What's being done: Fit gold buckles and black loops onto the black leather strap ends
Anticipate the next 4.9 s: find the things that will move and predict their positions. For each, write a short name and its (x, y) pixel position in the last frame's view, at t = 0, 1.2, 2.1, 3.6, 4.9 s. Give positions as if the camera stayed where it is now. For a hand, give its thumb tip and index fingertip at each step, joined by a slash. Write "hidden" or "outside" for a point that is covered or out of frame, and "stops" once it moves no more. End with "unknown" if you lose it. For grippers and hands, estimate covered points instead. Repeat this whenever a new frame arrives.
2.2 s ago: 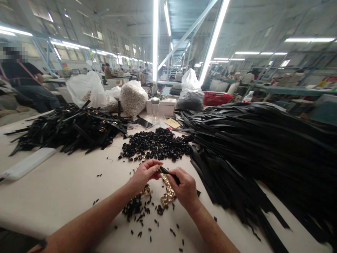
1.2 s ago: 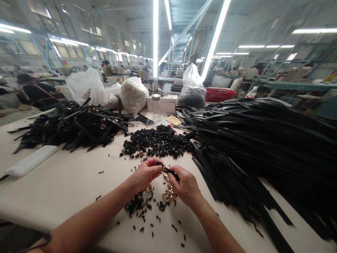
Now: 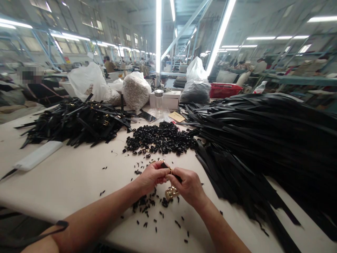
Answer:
short black leather strap: (173, 174) (169, 168) (171, 170) (173, 156) (168, 158)
left hand: (171, 170)/(168, 170) (167, 165)/(168, 164) (169, 169)/(167, 168) (172, 171)/(170, 172) (167, 163)/(163, 165)
right hand: (169, 174)/(174, 182) (171, 172)/(171, 178) (172, 170)/(177, 179) (170, 167)/(166, 162) (169, 169)/(168, 174)

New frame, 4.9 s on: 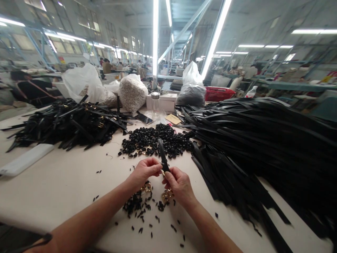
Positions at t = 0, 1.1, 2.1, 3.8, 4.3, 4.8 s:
short black leather strap: (164, 161) (165, 159) (157, 162) (153, 158) (122, 131) (103, 117)
left hand: (163, 166)/(160, 168) (164, 167)/(163, 167) (162, 169)/(165, 167) (165, 170)/(166, 171) (127, 128)/(128, 131) (92, 108)/(87, 107)

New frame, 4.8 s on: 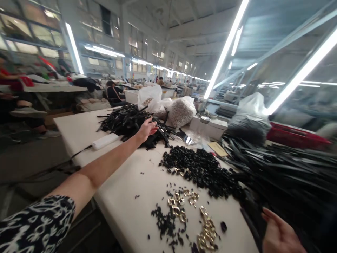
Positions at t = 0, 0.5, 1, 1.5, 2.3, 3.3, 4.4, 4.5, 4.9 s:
short black leather strap: hidden (247, 216) (252, 219) (207, 209) (213, 218) (218, 225) (215, 221) (219, 219) (239, 220)
small black loop: hidden hidden hidden hidden (200, 205) (208, 211) (204, 209) (201, 202) hidden
left hand: (156, 121)/(151, 118) (199, 197)/(198, 177) (200, 203)/(202, 185) (200, 193)/(197, 191) (204, 199)/(201, 196) (206, 213)/(209, 216) (208, 206)/(200, 210) (205, 201)/(198, 205) (190, 185)/(188, 186)
right hand: (264, 215)/(261, 206) (253, 220)/(253, 218) (265, 228)/(264, 227) (218, 217)/(212, 220) (206, 214)/(205, 206) (209, 214)/(209, 217) (209, 216)/(207, 220) (215, 215)/(213, 221) (237, 214)/(236, 222)

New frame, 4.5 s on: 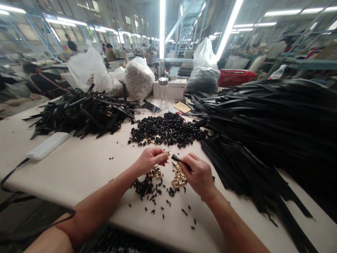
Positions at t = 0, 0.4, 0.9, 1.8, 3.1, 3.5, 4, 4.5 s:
short black leather strap: (184, 163) (199, 155) (203, 154) (198, 153) (189, 160) (187, 165) (185, 166) (181, 170)
small black loop: hidden hidden hidden (168, 145) (166, 149) (171, 158) (175, 159) hidden
left hand: (169, 155)/(166, 161) (157, 148)/(157, 150) (171, 144)/(172, 144) (165, 145)/(169, 145) (167, 150)/(166, 148) (175, 157)/(172, 155) (176, 159)/(174, 157) (177, 166)/(176, 164)
right hand: (180, 161)/(180, 166) (196, 152)/(198, 158) (201, 150)/(202, 156) (196, 152)/(198, 156) (186, 157)/(186, 161) (182, 161)/(180, 165) (179, 163)/(180, 168) (172, 168)/(174, 151)

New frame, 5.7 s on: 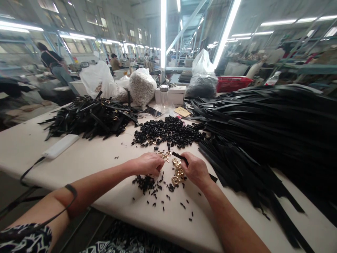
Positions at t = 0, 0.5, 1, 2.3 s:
gold buckle: (160, 169) (172, 154) (174, 158) (176, 159)
left hand: (158, 174)/(158, 172) (173, 155)/(170, 154) (172, 151)/(172, 154) (176, 160)/(175, 157)
right hand: (183, 160)/(180, 159) (179, 160)/(176, 160) (176, 160)/(174, 162) (175, 161)/(175, 168)

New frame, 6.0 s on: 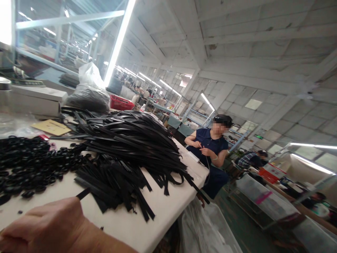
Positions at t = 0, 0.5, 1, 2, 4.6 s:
short black leather strap: hidden outside (9, 193) outside hidden

